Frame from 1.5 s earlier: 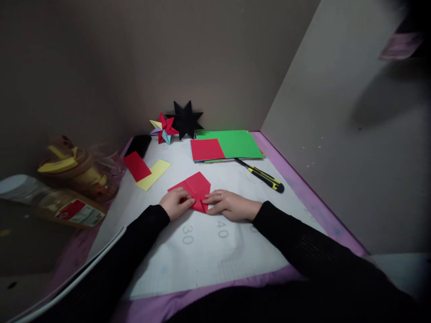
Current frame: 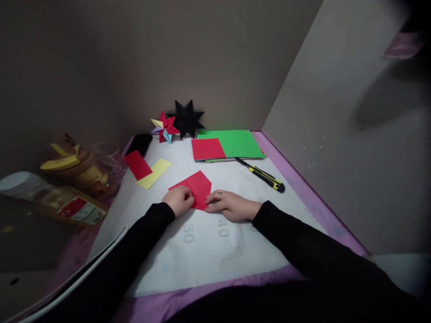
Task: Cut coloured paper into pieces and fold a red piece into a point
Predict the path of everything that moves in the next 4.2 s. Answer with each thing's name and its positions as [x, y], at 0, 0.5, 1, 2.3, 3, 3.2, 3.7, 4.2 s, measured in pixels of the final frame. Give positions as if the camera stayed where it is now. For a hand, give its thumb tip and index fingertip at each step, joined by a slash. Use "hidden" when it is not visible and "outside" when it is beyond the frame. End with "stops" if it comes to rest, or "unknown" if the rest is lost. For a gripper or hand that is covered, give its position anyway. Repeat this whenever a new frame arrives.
left hand: [192, 198]/[190, 201] [192, 198]/[189, 201] [193, 198]/[189, 201] [184, 208]/[190, 208] [192, 222]/[193, 214] [191, 214]/[192, 213] [187, 203]/[195, 196] [188, 204]/[192, 196]
right hand: [217, 208]/[206, 212] [216, 210]/[205, 215] [216, 210]/[205, 211] [210, 198]/[206, 201] [202, 189]/[205, 194] [201, 188]/[203, 191] [199, 186]/[203, 191] [203, 193]/[206, 196]

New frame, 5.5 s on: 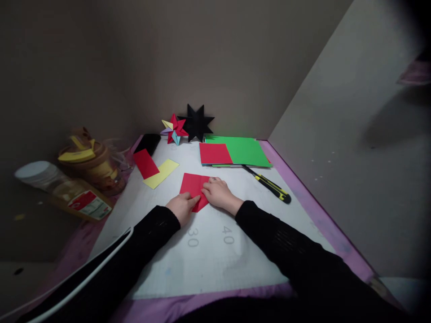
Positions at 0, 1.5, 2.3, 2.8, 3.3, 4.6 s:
left hand: [191, 206]/[199, 197] [192, 205]/[201, 198] [195, 204]/[201, 201] [197, 206]/[201, 201] [196, 205]/[201, 199] [189, 202]/[184, 207]
right hand: [203, 189]/[205, 192] [206, 187]/[204, 188] [210, 214]/[197, 213] [212, 211]/[201, 210] [228, 199]/[221, 195] [212, 217]/[203, 217]

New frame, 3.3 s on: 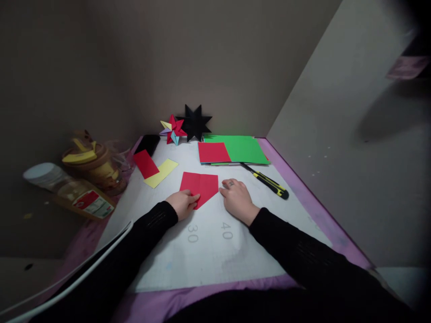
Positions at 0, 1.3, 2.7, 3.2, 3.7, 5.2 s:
left hand: [195, 203]/[200, 197] [188, 200]/[184, 204] [192, 198]/[186, 202] stops
right hand: [227, 196]/[220, 193] [210, 214]/[203, 214] [210, 217]/[202, 216] [211, 215]/[202, 215] [213, 212]/[201, 210] [210, 217]/[198, 213]

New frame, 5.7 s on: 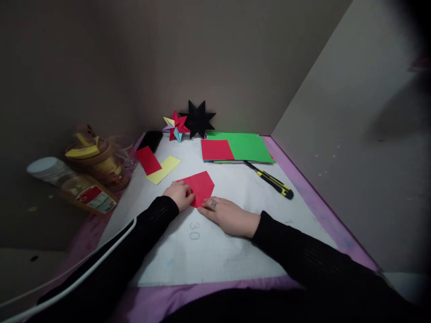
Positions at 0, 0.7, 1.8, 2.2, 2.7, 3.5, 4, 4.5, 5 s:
left hand: [194, 194]/[189, 198] [187, 200]/[183, 182] [196, 204]/[200, 200] stops
right hand: [213, 218]/[198, 210] [214, 215]/[196, 208] [202, 189]/[202, 190] [201, 189]/[201, 191] [201, 188]/[202, 190] [205, 188]/[201, 189] [210, 205]/[201, 208] [214, 215]/[205, 218] [218, 204]/[205, 203]

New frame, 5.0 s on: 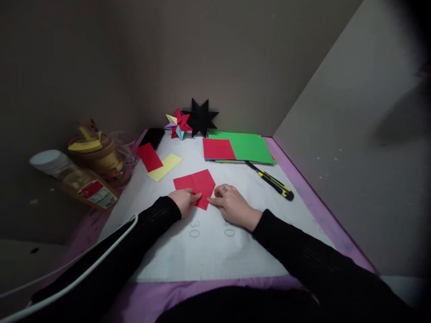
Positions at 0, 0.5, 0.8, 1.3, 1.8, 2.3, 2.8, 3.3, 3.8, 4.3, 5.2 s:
creased red paper square: [197, 187] [197, 188] [197, 187] [202, 188] [203, 191] stops
left hand: [196, 201]/[202, 196] [196, 201]/[202, 196] [199, 205]/[202, 195] [197, 194]/[194, 190] [200, 196]/[194, 198] stops
right hand: [218, 203]/[206, 201] [226, 191]/[216, 184] [218, 209]/[208, 209] [209, 190]/[208, 188] [209, 192]/[210, 193] [211, 190]/[212, 193] [209, 190]/[211, 193] [209, 192]/[210, 191] [216, 209]/[209, 209] [225, 223]/[209, 216] [226, 221]/[209, 215]

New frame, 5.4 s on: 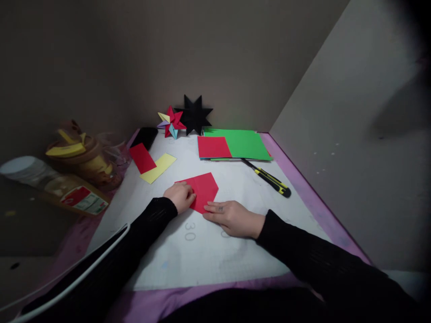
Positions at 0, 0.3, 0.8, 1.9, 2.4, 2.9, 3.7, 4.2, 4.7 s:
left hand: [195, 194]/[190, 199] [195, 194]/[190, 199] [204, 208]/[196, 188] [200, 226]/[207, 208] [198, 227]/[205, 206] [198, 226]/[205, 207] [198, 226]/[205, 207] [199, 226]/[204, 206] [198, 226]/[201, 206]
right hand: [222, 224]/[204, 216] [220, 227]/[204, 216] [219, 222]/[202, 216] [218, 220]/[204, 217] [219, 222]/[205, 218] [218, 221]/[203, 216] [229, 196]/[216, 191] [220, 210]/[206, 204] [218, 219]/[203, 213]

